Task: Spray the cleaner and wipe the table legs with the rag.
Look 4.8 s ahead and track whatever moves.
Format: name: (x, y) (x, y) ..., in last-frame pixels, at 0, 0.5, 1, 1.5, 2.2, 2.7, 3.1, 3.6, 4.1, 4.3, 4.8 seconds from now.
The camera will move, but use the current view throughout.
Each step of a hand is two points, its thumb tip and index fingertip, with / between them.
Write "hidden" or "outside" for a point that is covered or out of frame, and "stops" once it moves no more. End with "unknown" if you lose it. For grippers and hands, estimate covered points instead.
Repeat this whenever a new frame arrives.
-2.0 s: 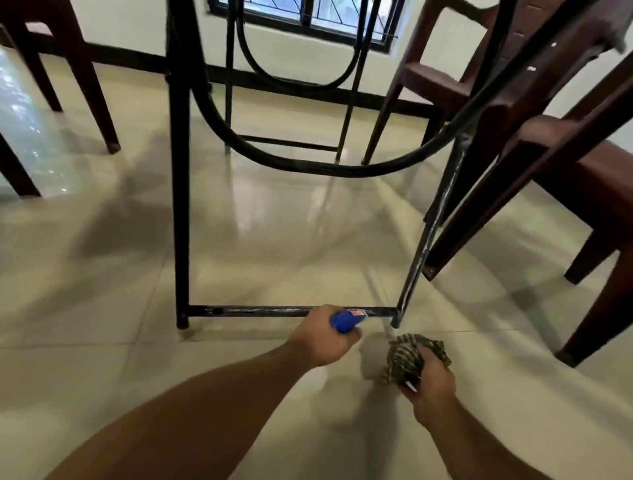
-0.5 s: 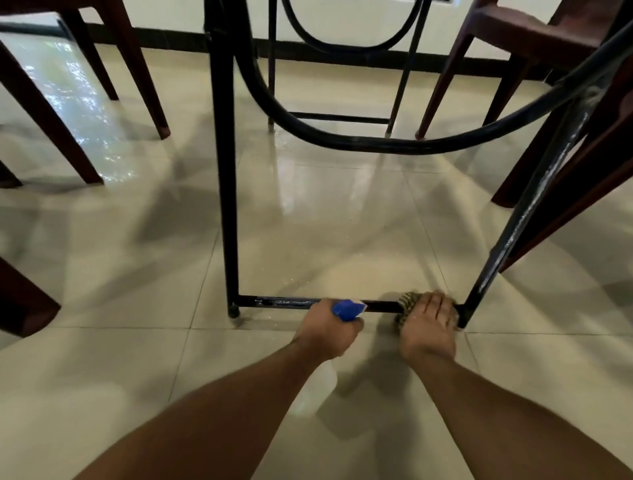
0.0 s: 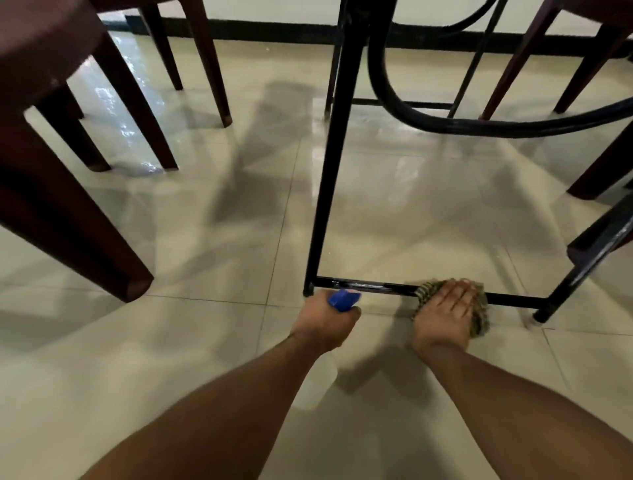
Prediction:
spray bottle with blue nozzle: (338, 307) (308, 299) (273, 301) (257, 344) (293, 359) (391, 337) (466, 358) (555, 323) (563, 309) (570, 284) (571, 260)
green checked rag: (450, 305) (364, 295) (330, 291) (303, 292) (414, 304) (458, 295) (522, 348) (574, 318) (580, 293) (596, 288) (585, 278)
left hand: (358, 310)/(352, 309) (324, 301)/(319, 301) (290, 302)/(286, 302) (273, 298)/(268, 298) (319, 311)/(315, 312) (422, 296)/(419, 297) (501, 316)/(492, 316) (565, 328)/(570, 335) (585, 314)/(582, 322) (595, 287)/(595, 296) (606, 257)/(597, 269)
right hand: (436, 315)/(450, 296) (343, 303)/(353, 266) (323, 307)/(339, 272) (307, 302)/(310, 300) (410, 307)/(431, 308) (465, 306)/(452, 276) (514, 360)/(522, 330) (549, 324)/(563, 316) (552, 297)/(582, 290) (570, 292)/(594, 288) (563, 279)/(573, 275)

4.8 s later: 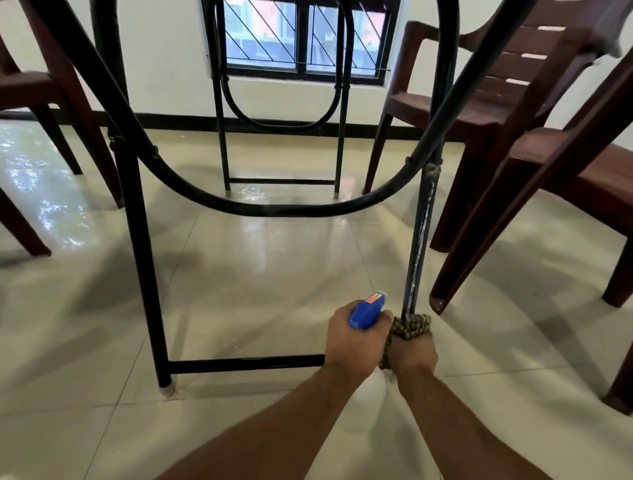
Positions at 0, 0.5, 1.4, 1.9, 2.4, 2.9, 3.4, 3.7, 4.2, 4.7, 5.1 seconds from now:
spray bottle with blue nozzle: (365, 317) (364, 368) (351, 312) (390, 335) (390, 326) (388, 318) (386, 236) (388, 201) (398, 224) (366, 223) (361, 250)
green checked rag: (408, 328) (406, 287) (396, 276) (421, 254) (421, 218) (409, 195) (436, 179) (420, 160) (408, 162) (397, 172) (460, 130)
left hand: (388, 311)/(384, 323) (374, 296)/(374, 305) (372, 309)/(366, 317) (408, 271)/(405, 278) (406, 251)/(402, 253) (394, 244)/(393, 249) (414, 226)/(411, 231) (429, 181)/(423, 180) (433, 212)/(431, 215) (400, 211)/(398, 208) (391, 241)/(387, 240)
right hand: (392, 331)/(402, 326) (399, 322)/(432, 271) (408, 302)/(388, 263) (453, 287)/(415, 247) (447, 245)/(413, 199) (389, 230)/(442, 159) (419, 204)/(468, 138) (428, 220)/(413, 166) (428, 163)/(404, 123) (417, 208)/(404, 149) (454, 138)/(457, 126)

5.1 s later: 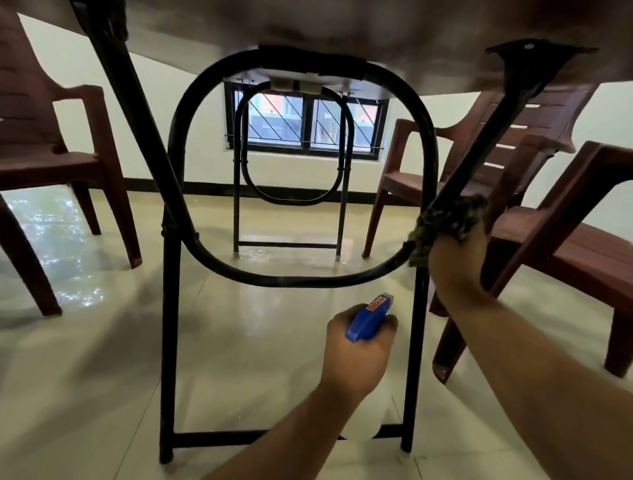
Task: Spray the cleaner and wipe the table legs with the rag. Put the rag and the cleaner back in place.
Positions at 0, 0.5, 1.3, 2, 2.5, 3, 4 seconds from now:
spray bottle with blue nozzle: (367, 325) (370, 330) (348, 409) (283, 474) outside hidden hidden
green checked rag: (445, 224) (417, 292) (397, 381) (377, 444) outside hidden hidden
left hand: (394, 317)/(390, 317) (392, 323)/(392, 330) (371, 414)/(367, 425) (322, 416)/(316, 429) outside unknown
right hand: (441, 230)/(442, 220) (406, 337)/(441, 286) (385, 419)/(428, 380) (355, 469)/(371, 434) outside unknown

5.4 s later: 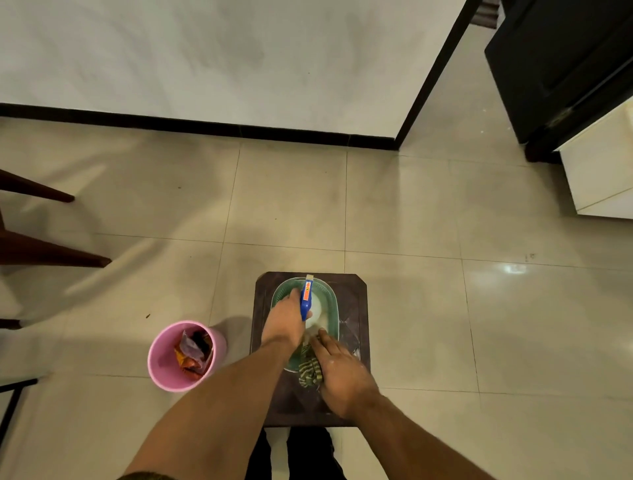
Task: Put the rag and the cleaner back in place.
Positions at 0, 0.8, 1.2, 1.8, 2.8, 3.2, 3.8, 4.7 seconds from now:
green checked rag: (311, 367) (304, 400) outside outside outside outside outside (232, 470)
left hand: (305, 311)/(303, 292) (264, 370)/(273, 388) (229, 428)/(244, 421) (185, 459)/(199, 458) (175, 422)/(181, 432) (178, 442)/(191, 421) (187, 462)/outside (222, 404)/(240, 403)
right hand: (318, 375)/(311, 328) (313, 381)/(316, 375) outside/(271, 443) outside/(195, 465) outside/(193, 458) (236, 475)/(230, 459) (253, 459)/(246, 446) (297, 407)/(285, 400)

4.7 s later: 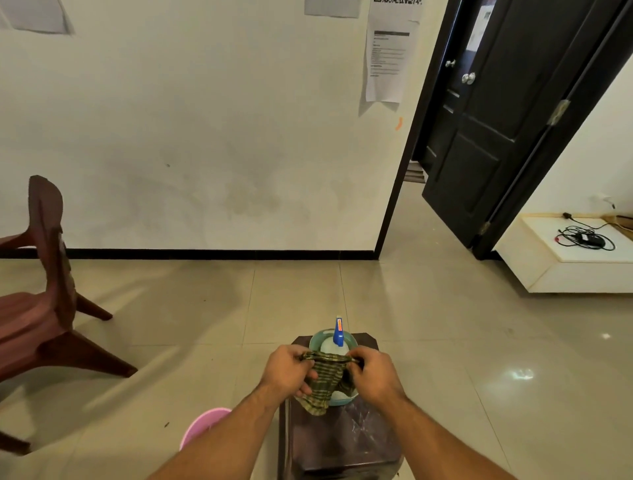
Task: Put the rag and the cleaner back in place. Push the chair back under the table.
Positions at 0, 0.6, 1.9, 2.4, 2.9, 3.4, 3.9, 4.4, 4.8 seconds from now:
green checked rag: (324, 378) (341, 356) (341, 393) stops
left hand: (307, 361)/(317, 360) (323, 355)/(329, 352) outside/(206, 452) unknown
right hand: (351, 363)/(343, 360) (359, 348)/(353, 345) (266, 470)/(252, 441) outside unknown

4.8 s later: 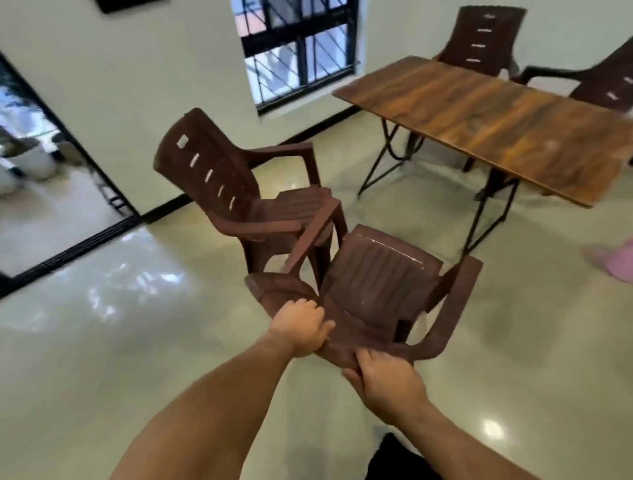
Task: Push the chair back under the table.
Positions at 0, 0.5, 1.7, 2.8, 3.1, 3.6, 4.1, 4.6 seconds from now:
maroon plastic armchair: (361, 297) (393, 260) (440, 192) (189, 77) stops
maroon plastic armchair: (252, 198) (252, 198) (252, 198) (252, 198) (252, 198) (258, 202) (261, 207) (273, 189)
left hand: (332, 318)/(318, 319) (385, 276)/(371, 276) (415, 217)/(414, 216) (269, 160)/(272, 146) (182, 144)/(183, 134) (169, 126)/(176, 121) (177, 135)/(182, 143) (190, 138)/(190, 146)
right hand: (344, 367)/(357, 360) (411, 290)/(431, 295) (446, 225)/(461, 237) (273, 160)/(286, 153) (180, 145)/(194, 138) (155, 135)/(175, 138) (151, 144)/(168, 151) (177, 151)/(191, 155)

